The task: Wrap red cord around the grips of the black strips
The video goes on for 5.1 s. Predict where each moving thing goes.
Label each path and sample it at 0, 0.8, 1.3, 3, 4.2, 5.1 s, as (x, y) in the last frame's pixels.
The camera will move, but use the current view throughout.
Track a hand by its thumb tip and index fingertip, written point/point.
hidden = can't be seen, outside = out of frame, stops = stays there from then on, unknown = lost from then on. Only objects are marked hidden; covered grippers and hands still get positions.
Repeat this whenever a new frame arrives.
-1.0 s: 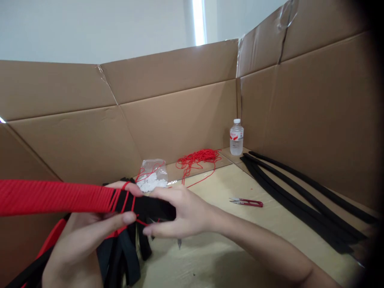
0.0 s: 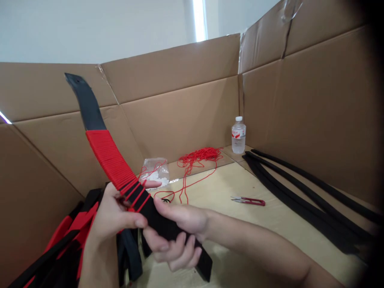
curved black strip with red-wrapped grip: (123, 178) (91, 182) (90, 167) (100, 159) (108, 161) (109, 168)
red cord: (131, 194) (136, 187) (128, 192) hidden (140, 186) (142, 186)
left hand: (146, 226)/(152, 194) (160, 202)/(155, 176) (153, 202)/(149, 196) unknown
right hand: (150, 196)/(169, 245) (154, 183)/(162, 208) (147, 205)/(151, 209) (151, 192)/(156, 220) (159, 173)/(160, 208) (160, 170)/(169, 205)

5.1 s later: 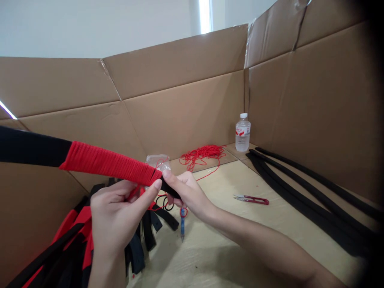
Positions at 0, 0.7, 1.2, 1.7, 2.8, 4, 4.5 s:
curved black strip with red-wrapped grip: (111, 164) (118, 163) (123, 158) (123, 160) (87, 153) (73, 160) (91, 142)
red cord: (144, 182) (144, 187) (148, 183) (150, 185) (127, 177) (114, 181) (109, 173)
left hand: (153, 183)/(136, 206) (158, 192)/(145, 211) (161, 184)/(148, 205) (158, 181)/(134, 205) (109, 165)/(117, 194) (122, 187)/(124, 178) (115, 174)/(117, 167)
right hand: (162, 168)/(171, 202) (168, 183)/(161, 198) (166, 169)/(164, 198) (166, 167)/(165, 197) (153, 185)/(165, 185) (141, 215)/(150, 207) (151, 192)/(158, 206)

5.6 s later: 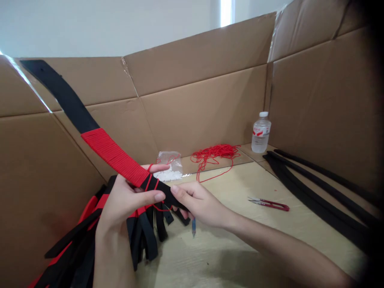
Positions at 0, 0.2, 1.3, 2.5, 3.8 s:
curved black strip with red-wrapped grip: (114, 156) (113, 159) (125, 149) (107, 150) (133, 138)
red cord: (145, 179) (145, 183) (158, 183) (154, 174) hidden
left hand: (166, 194)/(164, 166) (162, 207)/(163, 176) (181, 204)/(178, 185) (176, 181)/(167, 178) unknown
right hand: (169, 184)/(180, 211) (168, 187)/(176, 218) (171, 190)/(182, 217) (173, 189)/(176, 199) (160, 205)/(161, 199)

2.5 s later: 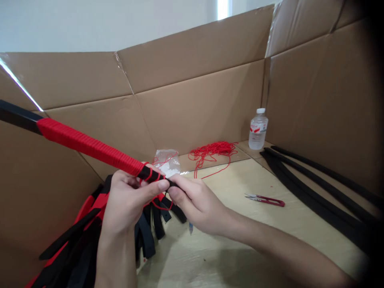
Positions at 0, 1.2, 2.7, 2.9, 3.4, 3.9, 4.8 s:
curved black strip with red-wrapped grip: (96, 150) (126, 136) (108, 140) (107, 143) (133, 146) (107, 150) (102, 142)
red cord: (147, 174) hidden (145, 178) (147, 177) (150, 174) (145, 174) (137, 176)
right hand: (167, 188)/(171, 198) (154, 204)/(156, 198) (165, 187)/(167, 210) (166, 182)/(177, 204) (170, 181)/(176, 208) (167, 181)/(174, 207) (162, 193)/(168, 207)

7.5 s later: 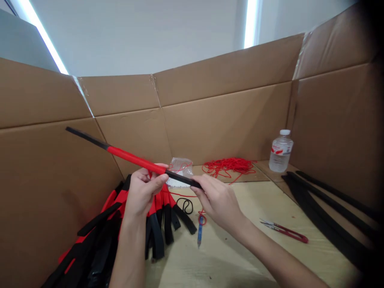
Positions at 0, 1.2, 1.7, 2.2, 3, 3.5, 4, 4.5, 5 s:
curved black strip with red-wrapped grip: (141, 162) (138, 158) (140, 160) (143, 147) (151, 151) (133, 161) (161, 150) (167, 158) (144, 158)
red cord: (159, 174) (163, 183) (162, 183) (162, 175) (163, 175) (166, 181) (161, 176) (168, 179) (170, 183)
left hand: (169, 175)/(167, 167) (161, 181)/(169, 170) (160, 181)/(170, 173) (155, 175)/(166, 161) (163, 174)/(172, 162) (170, 175)/(172, 168) (160, 169)/(166, 167) (167, 171)/(171, 165) (172, 181)/(178, 177)
right hand: (192, 186)/(189, 186) (187, 194)/(188, 207) (179, 204)/(180, 200) (185, 195)/(180, 198) (188, 192)/(182, 212) (180, 201)/(180, 193) (187, 190)/(181, 211) (191, 189)/(189, 223) (179, 203)/(178, 194)

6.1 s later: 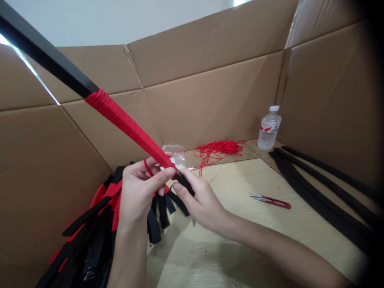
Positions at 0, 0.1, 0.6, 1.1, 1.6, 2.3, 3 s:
curved black strip with red-wrapped grip: (129, 128) (143, 124) (173, 133) (155, 132) (153, 134) (153, 157) (128, 144)
red cord: (156, 166) (157, 167) (167, 164) (166, 170) (155, 168) (148, 169) (147, 166)
left hand: (174, 166)/(172, 157) (173, 164)/(173, 152) (138, 152)/(143, 191) (186, 181)/(181, 183) (172, 165)/(156, 182) (166, 190)/(161, 176) (164, 164)/(157, 169)
right hand: (172, 183)/(169, 180) (175, 180)/(171, 187) (189, 162)/(182, 190) (180, 173)/(179, 199) (175, 176)/(178, 203) (170, 181)/(161, 185) (172, 186)/(171, 183)

